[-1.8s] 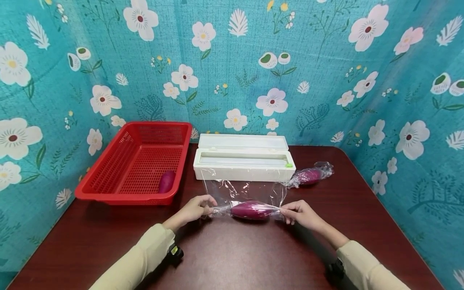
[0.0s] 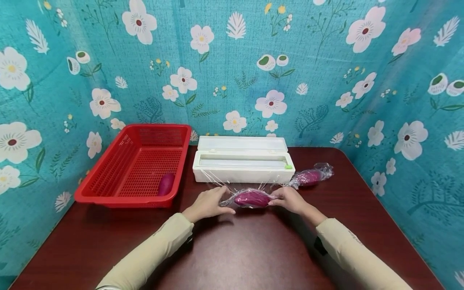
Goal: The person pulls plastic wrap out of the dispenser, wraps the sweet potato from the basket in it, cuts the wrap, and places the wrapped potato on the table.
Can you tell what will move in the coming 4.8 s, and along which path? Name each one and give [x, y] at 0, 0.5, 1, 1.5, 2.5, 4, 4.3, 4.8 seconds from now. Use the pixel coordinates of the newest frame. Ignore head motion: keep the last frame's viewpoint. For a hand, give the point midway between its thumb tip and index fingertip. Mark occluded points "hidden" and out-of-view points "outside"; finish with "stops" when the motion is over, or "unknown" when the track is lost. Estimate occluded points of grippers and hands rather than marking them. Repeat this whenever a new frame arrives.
purple sweet potato in plastic wrap: [252, 199] [246, 203] [247, 200] [245, 200] [243, 187] [244, 178] stops
left hand: [236, 202] [238, 199] [236, 196] [240, 203] [236, 187] [235, 177] stops
right hand: [274, 205] [267, 202] [267, 198] [265, 194] [260, 184] [259, 176] [259, 178] [258, 181]

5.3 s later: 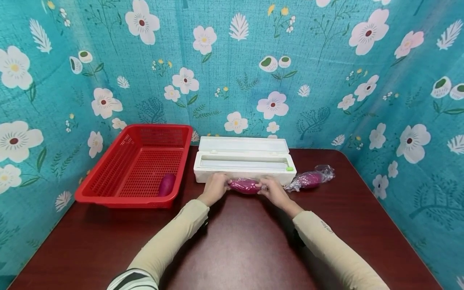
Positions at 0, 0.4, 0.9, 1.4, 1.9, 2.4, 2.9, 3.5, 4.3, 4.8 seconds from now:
left hand: [234, 186] [235, 187] [244, 180] [274, 170] [287, 167] [292, 167] [294, 163] [294, 167] [291, 169] [289, 170]
right hand: [261, 189] [263, 188] [282, 175] [282, 174] [284, 175] [287, 175] [288, 176] [289, 179] [287, 175] [287, 175]

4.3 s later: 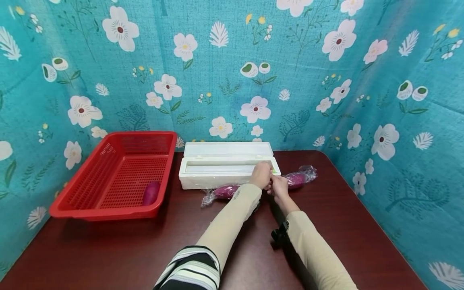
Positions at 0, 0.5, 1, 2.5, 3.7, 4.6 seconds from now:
green slide cutter: [273, 172] [271, 171] [271, 171] [233, 172] [204, 173] hidden
left hand: [275, 171] [274, 172] [273, 172] [237, 172] [208, 172] [193, 170]

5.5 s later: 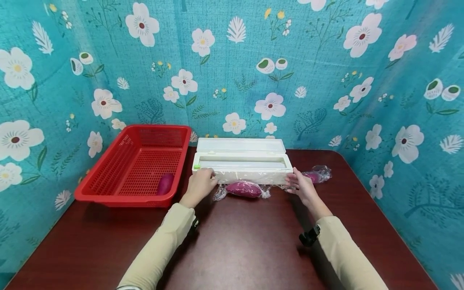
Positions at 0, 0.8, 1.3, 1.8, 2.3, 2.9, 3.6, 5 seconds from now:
purple sweet potato in plastic wrap: [244, 189] [244, 189] [244, 189] [244, 189] [244, 189] [244, 191] [243, 189] [252, 194]
left hand: [219, 180] [221, 172] [223, 172] [226, 179] [233, 178] [237, 190] [235, 192] [238, 185]
right hand: [293, 172] [282, 171] [282, 172] [284, 172] [279, 181] [269, 194] [265, 196] [266, 198]

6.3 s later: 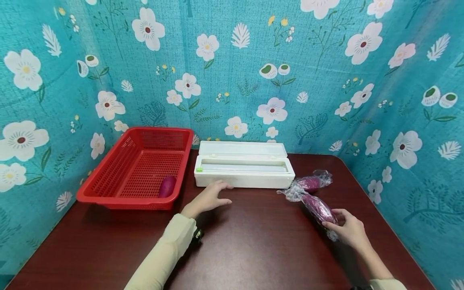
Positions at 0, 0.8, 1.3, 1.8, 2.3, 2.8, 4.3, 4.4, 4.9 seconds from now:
white hinged cutter bar of dispenser: [244, 173] [244, 173] [244, 173] [244, 163] [245, 163] [244, 162] stops
left hand: [236, 195] [233, 200] [231, 185] [221, 170] [218, 169] [214, 170] [213, 161] stops
right hand: [332, 218] [332, 222] [316, 187] [293, 170] [287, 170] [284, 173] [284, 165] stops

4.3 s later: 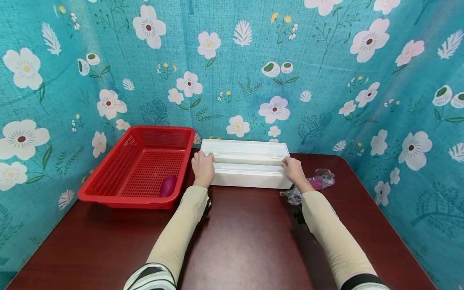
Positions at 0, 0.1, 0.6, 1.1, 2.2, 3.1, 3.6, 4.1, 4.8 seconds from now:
clear plastic wrap sheet: hidden hidden hidden [245, 165] [245, 161] [247, 150] [247, 146] [248, 140] [249, 129]
left hand: [215, 160] [214, 160] [217, 161] [218, 158] [215, 151] [214, 136] [213, 126] [213, 115] [212, 98]
right hand: [286, 165] [286, 164] [286, 163] [285, 163] [287, 157] [290, 143] [293, 134] [296, 122] [301, 106]

